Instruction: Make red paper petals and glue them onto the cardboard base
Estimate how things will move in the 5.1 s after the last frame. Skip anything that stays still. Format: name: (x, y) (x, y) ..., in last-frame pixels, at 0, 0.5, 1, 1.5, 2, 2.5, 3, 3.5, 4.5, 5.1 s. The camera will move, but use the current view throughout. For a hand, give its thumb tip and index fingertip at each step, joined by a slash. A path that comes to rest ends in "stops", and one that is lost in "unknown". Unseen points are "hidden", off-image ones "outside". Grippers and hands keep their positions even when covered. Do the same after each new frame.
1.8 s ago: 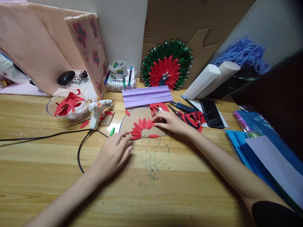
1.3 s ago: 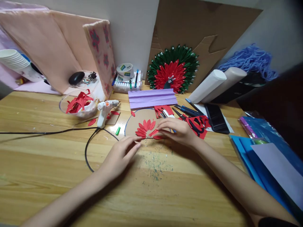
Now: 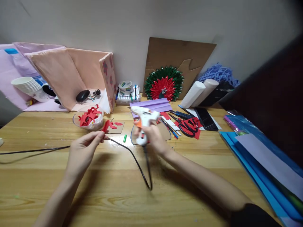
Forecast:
white hot glue gun: (145, 120) (179, 137) (177, 134) (176, 134) (178, 134) (171, 132) (41, 145) (46, 136) stops
red paper petal: (106, 127) (138, 135) (130, 133) (130, 133) (130, 132) (82, 128) outside (74, 150) (186, 112) (189, 114)
left hand: (106, 134)/(105, 133) (136, 139)/(136, 144) (129, 138)/(129, 141) (129, 138)/(129, 140) (128, 137)/(128, 141) (82, 137)/(85, 137) outside (70, 159)/(79, 160) (186, 113)/(184, 116) (186, 113)/(186, 115)
right hand: (140, 126)/(136, 130) (178, 145)/(175, 149) (177, 141)/(176, 146) (177, 140)/(179, 147) (177, 142)/(177, 148) (167, 142)/(164, 149) (23, 163)/(37, 154) (82, 149)/(81, 153) (191, 113)/(188, 113) (192, 112)/(189, 114)

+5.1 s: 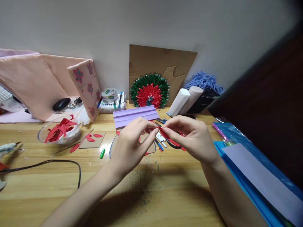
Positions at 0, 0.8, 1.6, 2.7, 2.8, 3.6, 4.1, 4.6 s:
red paper petal: (161, 131) (161, 130) (161, 131) (159, 128) (159, 128) (142, 145) stops
left hand: (157, 131)/(159, 133) (158, 131)/(159, 132) (159, 131)/(159, 135) (156, 129)/(157, 134) (155, 129)/(156, 135) (130, 123)/(129, 126) (128, 122)/(127, 125) (127, 121)/(127, 124)
right hand: (163, 129)/(162, 130) (164, 134)/(163, 129) (163, 135)/(162, 129) (166, 128)/(164, 129) (165, 127)/(163, 128) (143, 142)/(144, 143) stops

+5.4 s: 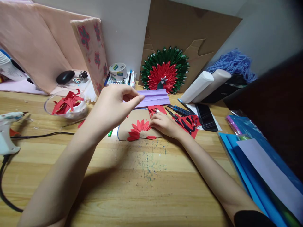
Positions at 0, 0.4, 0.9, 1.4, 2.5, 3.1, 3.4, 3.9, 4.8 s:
left hand: (144, 97)/(141, 103) (144, 97)/(141, 102) (148, 123)/(148, 122) (150, 126)/(152, 120) (144, 112)/(144, 109) (142, 111)/(144, 108) stops
right hand: (151, 125)/(151, 126) (151, 124)/(149, 125) (153, 130)/(150, 129) (155, 130)/(149, 129) (155, 133)/(148, 131) (154, 133)/(147, 131) stops

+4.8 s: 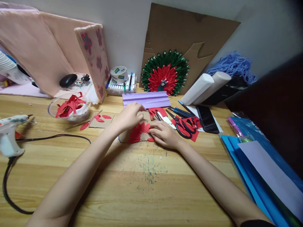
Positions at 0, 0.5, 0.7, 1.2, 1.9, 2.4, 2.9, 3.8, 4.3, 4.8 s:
purple pleated paper: (146, 100) (146, 100) (146, 100) (146, 100) (146, 100) (146, 100) (146, 100) (146, 100) (146, 100) (141, 104)
left hand: (141, 113)/(145, 111) (139, 111)/(142, 111) (139, 110)/(141, 111) (141, 114)/(139, 117) (140, 113)/(138, 115) (140, 113)/(139, 116) (141, 119)/(141, 121) (139, 120)/(139, 121) (148, 112)/(147, 113) (159, 109)/(156, 107)
right hand: (153, 135)/(148, 133) (153, 135)/(148, 133) (154, 134)/(149, 133) (152, 135)/(148, 135) (154, 134)/(149, 134) (152, 136)/(148, 134) (152, 137)/(148, 135) (158, 129)/(153, 130) (168, 118)/(166, 117) (181, 119)/(182, 119)

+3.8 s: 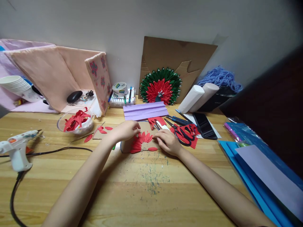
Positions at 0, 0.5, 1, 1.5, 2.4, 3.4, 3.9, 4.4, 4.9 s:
black-handled scissors: (183, 132) (183, 132) (183, 133) (182, 129) (195, 124) (209, 116) (207, 116) (206, 113) (210, 116)
red paper sheet with cut-outs: (157, 122) (157, 122) (160, 120) (158, 120) (160, 102) (169, 123) (162, 117) (168, 127) (163, 144)
purple pleated paper: (145, 111) (145, 111) (142, 114) (138, 111) (139, 113) stops
left hand: (140, 130)/(140, 131) (147, 122)/(147, 123) (158, 119)/(155, 116) (154, 112)/(156, 112) (166, 90)/(164, 97) (175, 118)/(165, 122) (169, 111)/(162, 118) (173, 122)/(167, 128) (191, 113)/(190, 114)
right hand: (158, 138)/(153, 139) (167, 127)/(165, 126) (179, 127)/(180, 127) (184, 132)/(184, 130) (194, 118)/(175, 124) (224, 111)/(187, 124) (222, 102)/(183, 116) (219, 101)/(186, 111) (215, 107)/(181, 116)

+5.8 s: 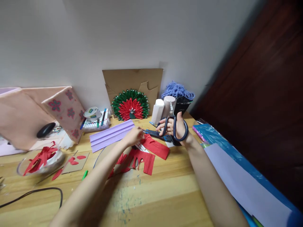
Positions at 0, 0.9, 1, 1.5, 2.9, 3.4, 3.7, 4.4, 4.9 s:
black-handled scissors: (173, 125) (108, 153) (90, 158) (126, 151) (143, 172) stops
red paper sheet with cut-outs: (141, 160) (141, 160) (141, 160) (141, 160) (136, 132) (138, 136) (139, 136) (137, 137) (135, 137)
left hand: (144, 136)/(142, 137) (19, 172)/(20, 170) (21, 171)/(23, 167) (107, 161)/(108, 160) (128, 131)/(130, 133) (133, 135)/(133, 137) (133, 136)/(134, 137) (131, 136)/(131, 136) (126, 133)/(125, 132)
right hand: (179, 111)/(159, 123) (103, 142)/(101, 155) (83, 147)/(82, 160) (125, 140)/(121, 149) (149, 165)/(135, 171) (154, 164)/(137, 168) (152, 165)/(136, 169) (146, 167)/(140, 171) (143, 168)/(140, 174)

